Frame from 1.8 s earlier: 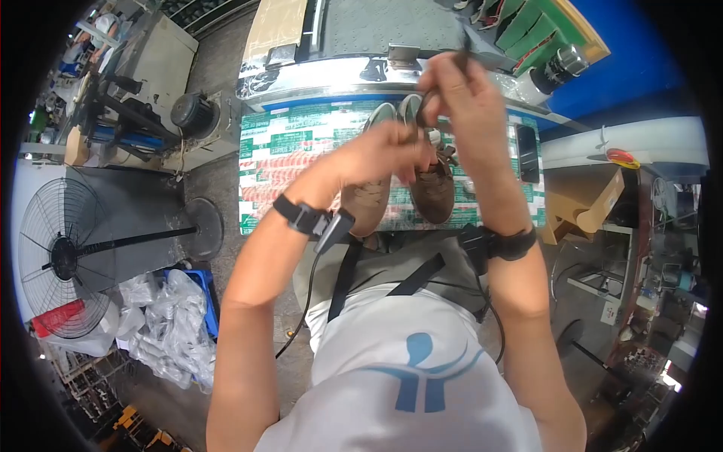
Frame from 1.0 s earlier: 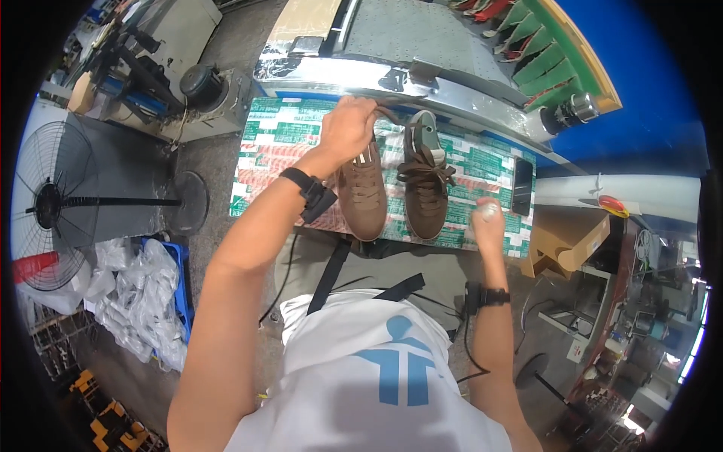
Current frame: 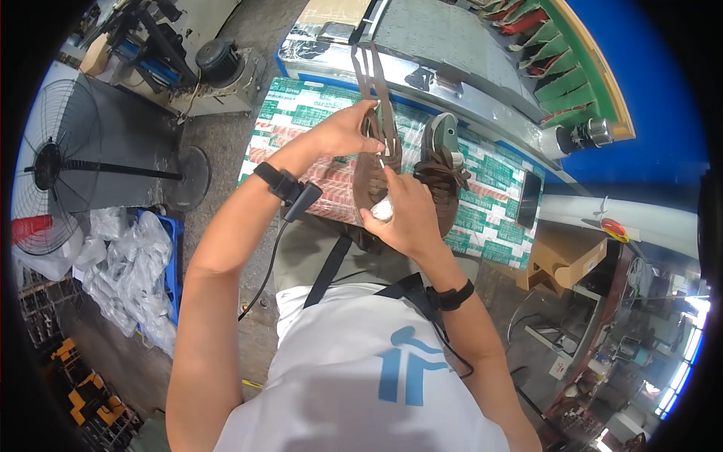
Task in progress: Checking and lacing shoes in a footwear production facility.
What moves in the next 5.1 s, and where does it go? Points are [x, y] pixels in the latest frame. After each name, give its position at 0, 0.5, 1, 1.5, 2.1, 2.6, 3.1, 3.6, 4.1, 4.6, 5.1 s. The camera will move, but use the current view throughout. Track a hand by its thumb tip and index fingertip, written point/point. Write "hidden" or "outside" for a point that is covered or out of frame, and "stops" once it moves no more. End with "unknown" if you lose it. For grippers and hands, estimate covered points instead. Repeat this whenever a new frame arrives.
awl with white wrapped handle: [383, 207] [387, 212] [359, 256] [405, 219] [411, 220] [404, 218] [415, 211] [403, 220] [405, 235] [387, 220] [419, 230]
left hand: [382, 148]/[374, 104] [383, 151]/[374, 101] [380, 148]/[376, 103] [386, 148]/[372, 104] [389, 149]/[369, 100] [387, 155]/[366, 107] [386, 154]/[366, 108] [386, 152]/[365, 108] [382, 151]/[361, 105] [385, 153]/[360, 108] [394, 162]/[365, 119]
right hand: [369, 212]/[387, 168] [367, 221]/[384, 180] [346, 265]/[348, 224] [390, 219]/[411, 180] [397, 224]/[415, 189] [388, 220]/[407, 181] [398, 212]/[412, 180] [390, 221]/[410, 183] [390, 239]/[410, 193] [372, 224]/[386, 181] [405, 237]/[415, 203]

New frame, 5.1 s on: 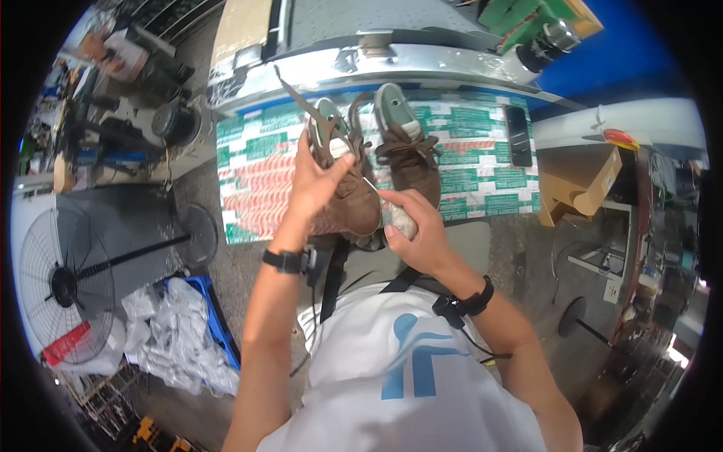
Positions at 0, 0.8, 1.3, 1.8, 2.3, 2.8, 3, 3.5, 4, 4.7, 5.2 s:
brown suede sneaker: [348, 175] [284, 170] [271, 163] stops
brown suede sneaker: [408, 149] [412, 157] [397, 139] [412, 162] [415, 159] [414, 162] [407, 157] [408, 159] [409, 164] [401, 151] [406, 153]
awl with white wrapped handle: [398, 219] [482, 181] [482, 181] [482, 181] [482, 181] [482, 181] [482, 181] [482, 181] [473, 181] [461, 181] [427, 192]
left hand: [353, 157]/[312, 126] [285, 171]/[251, 138] [407, 186]/[398, 185] [405, 183]/[379, 146] [417, 251]/[428, 243] [404, 157]/[410, 142] [396, 155]/[398, 147] [417, 161]/[408, 163] [436, 147]/[437, 148] [333, 29]/[308, 18] [393, 134]/[399, 97]
right hand: [386, 231]/[384, 193] [431, 158]/[437, 143] [391, 147]/[405, 139] [498, 74]/[487, 76] [435, 154]/[432, 149] [424, 155]/[419, 143] [420, 153]/[416, 140] [438, 137]/[435, 134] [466, 105]/[452, 119] [463, 197]/[458, 172] [423, 198]/[417, 158]

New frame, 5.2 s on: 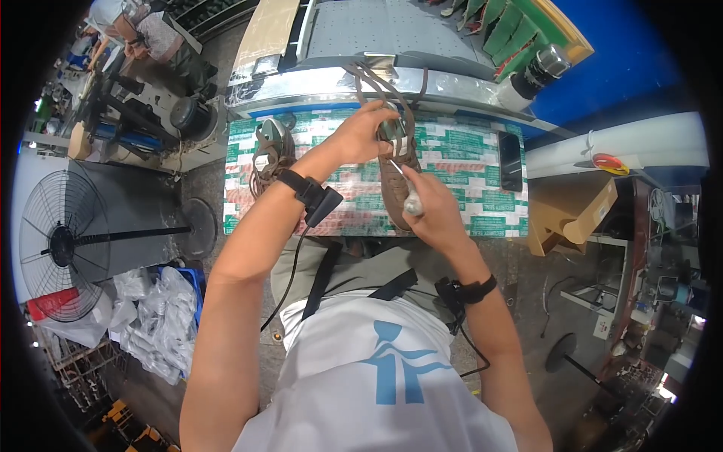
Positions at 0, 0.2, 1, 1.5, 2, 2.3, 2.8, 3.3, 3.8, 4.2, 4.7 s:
awl with white wrapped handle: [412, 203] [402, 206] [390, 230] [426, 196] [426, 210] [423, 231] [394, 221] [399, 213] [396, 219] [460, 193] [458, 185]
left hand: [388, 149]/[397, 115] [389, 148]/[397, 115] [386, 145]/[391, 100] [385, 149]/[387, 107] [391, 150]/[392, 110] [389, 148]/[392, 109] [391, 144]/[391, 110] [396, 148]/[388, 109] [390, 151]/[384, 107] [381, 153]/[372, 110] [255, 180]/[237, 170]
right hand: [409, 210]/[406, 172] [398, 214]/[400, 170] [374, 235]/[381, 200] [410, 195]/[427, 166] [413, 211]/[428, 175] [408, 233]/[419, 198] [376, 230]/[388, 191] [384, 214]/[401, 176] [385, 226]/[389, 192] [447, 188]/[460, 168] [388, 181]/[425, 156]

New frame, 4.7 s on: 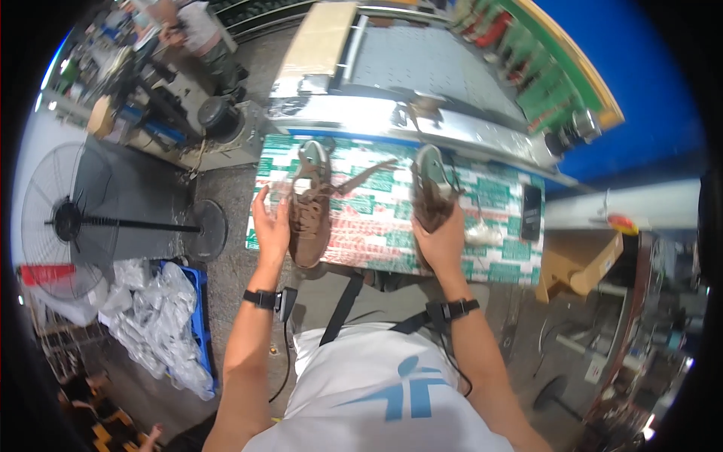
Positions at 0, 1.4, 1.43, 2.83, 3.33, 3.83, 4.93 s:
brown suede sneaker: [310, 207] [295, 197] [300, 196] [338, 61] [333, 49] [332, 65] hidden
brown suede sneaker: [433, 200] [302, 38] [302, 38] [302, 38] [302, 38] [302, 38] hidden
left hand: [284, 202]/[267, 187] [288, 172]/[268, 155] [287, 172]/[267, 156] [299, 173]/[280, 159] [292, 171]/[271, 157] stops
right hand: [415, 221]/[453, 200] [320, 210]/[351, 166] [313, 219]/[346, 175] [346, 47]/[345, 32] [350, 57]/[344, 35] [429, 182]/[435, 157] [488, 209]/[501, 199]

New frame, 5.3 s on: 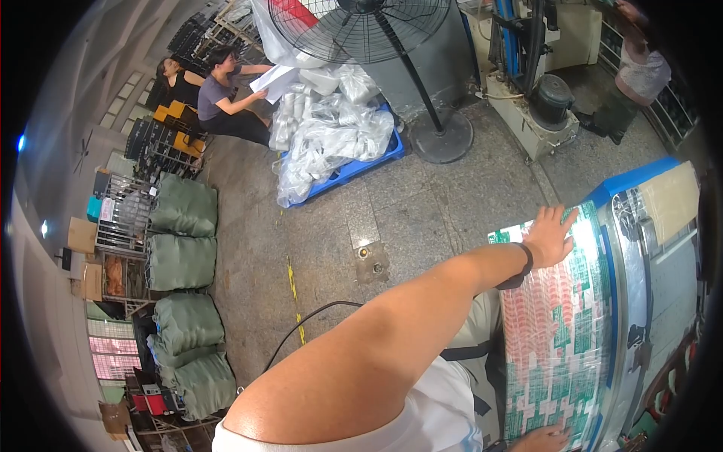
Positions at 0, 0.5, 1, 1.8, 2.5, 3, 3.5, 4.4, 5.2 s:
left hand: [569, 239]/[573, 208] [569, 239]/[572, 209] [569, 239]/[572, 209] [570, 241]/[574, 210] [569, 239]/[573, 208] [568, 239]/[571, 208] [570, 241]/[572, 210] [560, 239]/[565, 209] [559, 250]/[568, 222]
right hand: [564, 426]/[569, 430] [563, 426]/[569, 430] [564, 428]/[571, 429] [564, 428]/[572, 432] [564, 427]/[572, 431] [563, 426]/[571, 430] [565, 424]/[571, 428] [553, 429]/[563, 432] [663, 354]/[675, 361]

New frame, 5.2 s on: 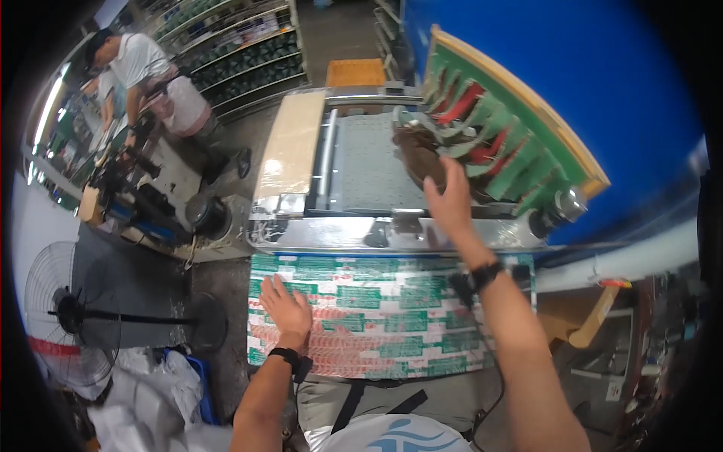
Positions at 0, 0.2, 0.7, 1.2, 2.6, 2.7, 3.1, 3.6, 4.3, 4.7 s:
brown suede sneaker: [421, 156] [428, 153] [437, 165] [394, 340] [405, 397] [404, 384] [408, 353] [406, 351] [404, 347] [405, 345]
left hand: [296, 293]/[275, 276] [310, 291]/[288, 273] [310, 291]/[288, 274] [298, 286]/[281, 269] [401, 341]/[395, 316] [388, 333]/[393, 321] [419, 402]/[428, 392] [384, 337]/[388, 324] [389, 329]/[390, 324] [392, 328]/[395, 320]
right hand: [428, 181]/[444, 157] [423, 146]/[440, 125] [464, 159]/[461, 156] [386, 337]/[415, 311] [409, 391]/[395, 389] [416, 350]/[403, 344] [412, 329]/[417, 318] [424, 336]/[420, 328] [404, 338]/[404, 326] [405, 329]/[409, 322]

